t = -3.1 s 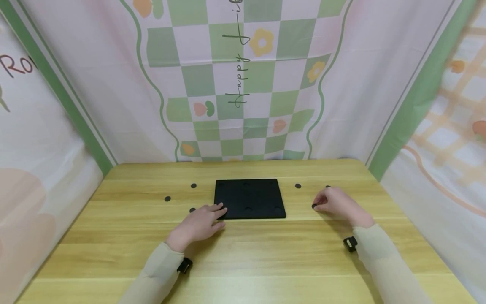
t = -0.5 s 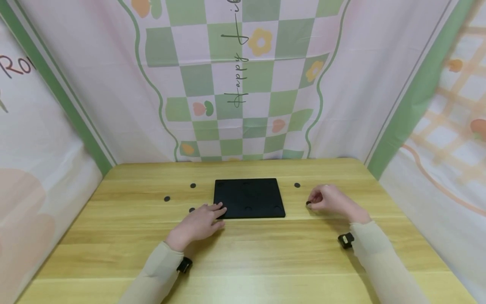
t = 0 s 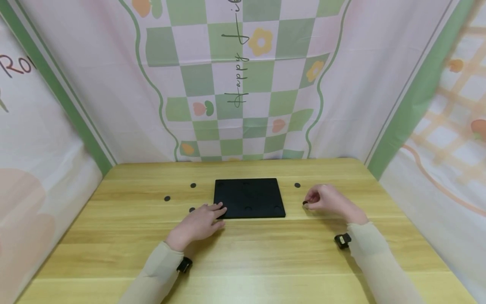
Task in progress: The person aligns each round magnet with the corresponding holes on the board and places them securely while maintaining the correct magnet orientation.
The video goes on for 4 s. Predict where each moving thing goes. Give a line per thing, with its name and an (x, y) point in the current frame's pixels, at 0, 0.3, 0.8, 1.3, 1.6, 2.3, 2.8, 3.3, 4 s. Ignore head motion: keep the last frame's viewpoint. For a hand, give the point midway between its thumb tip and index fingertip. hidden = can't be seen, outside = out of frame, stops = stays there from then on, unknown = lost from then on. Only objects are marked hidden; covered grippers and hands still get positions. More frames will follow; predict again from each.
round dark magnet: (305, 203) (303, 203) (299, 202) (296, 203) (293, 203) (289, 203) (287, 204) (285, 204) (282, 205)

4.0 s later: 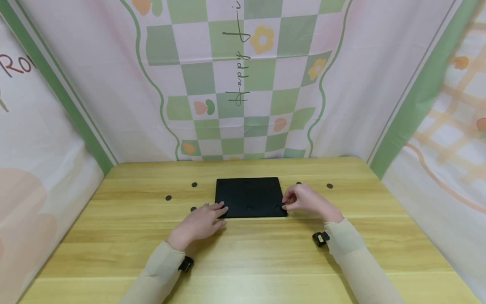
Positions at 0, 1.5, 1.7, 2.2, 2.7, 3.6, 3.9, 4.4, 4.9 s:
right hand: (293, 206) (289, 207) (288, 208) (288, 207) (288, 208) (289, 206) (290, 205) (296, 202) (302, 200)

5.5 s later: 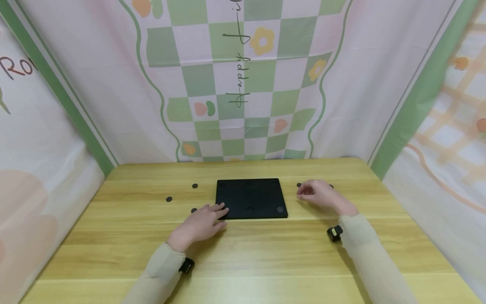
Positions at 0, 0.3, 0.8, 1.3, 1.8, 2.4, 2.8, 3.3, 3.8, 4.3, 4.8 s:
right hand: (308, 197) (309, 195) (310, 193) (309, 190) stops

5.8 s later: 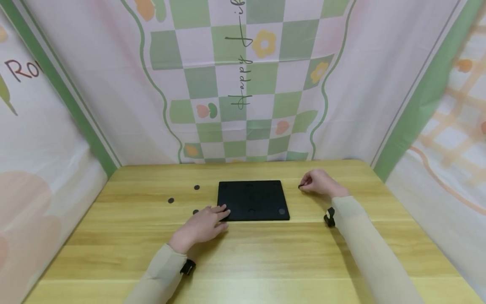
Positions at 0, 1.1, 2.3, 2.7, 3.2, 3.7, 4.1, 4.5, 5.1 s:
round dark magnet: (301, 186) (295, 183) (287, 182) (286, 182) (284, 182) (282, 182) (281, 182) stops
right hand: (311, 187) (306, 186) (298, 184) (297, 184) (295, 184) (292, 184) (291, 184) (288, 184) (287, 184)

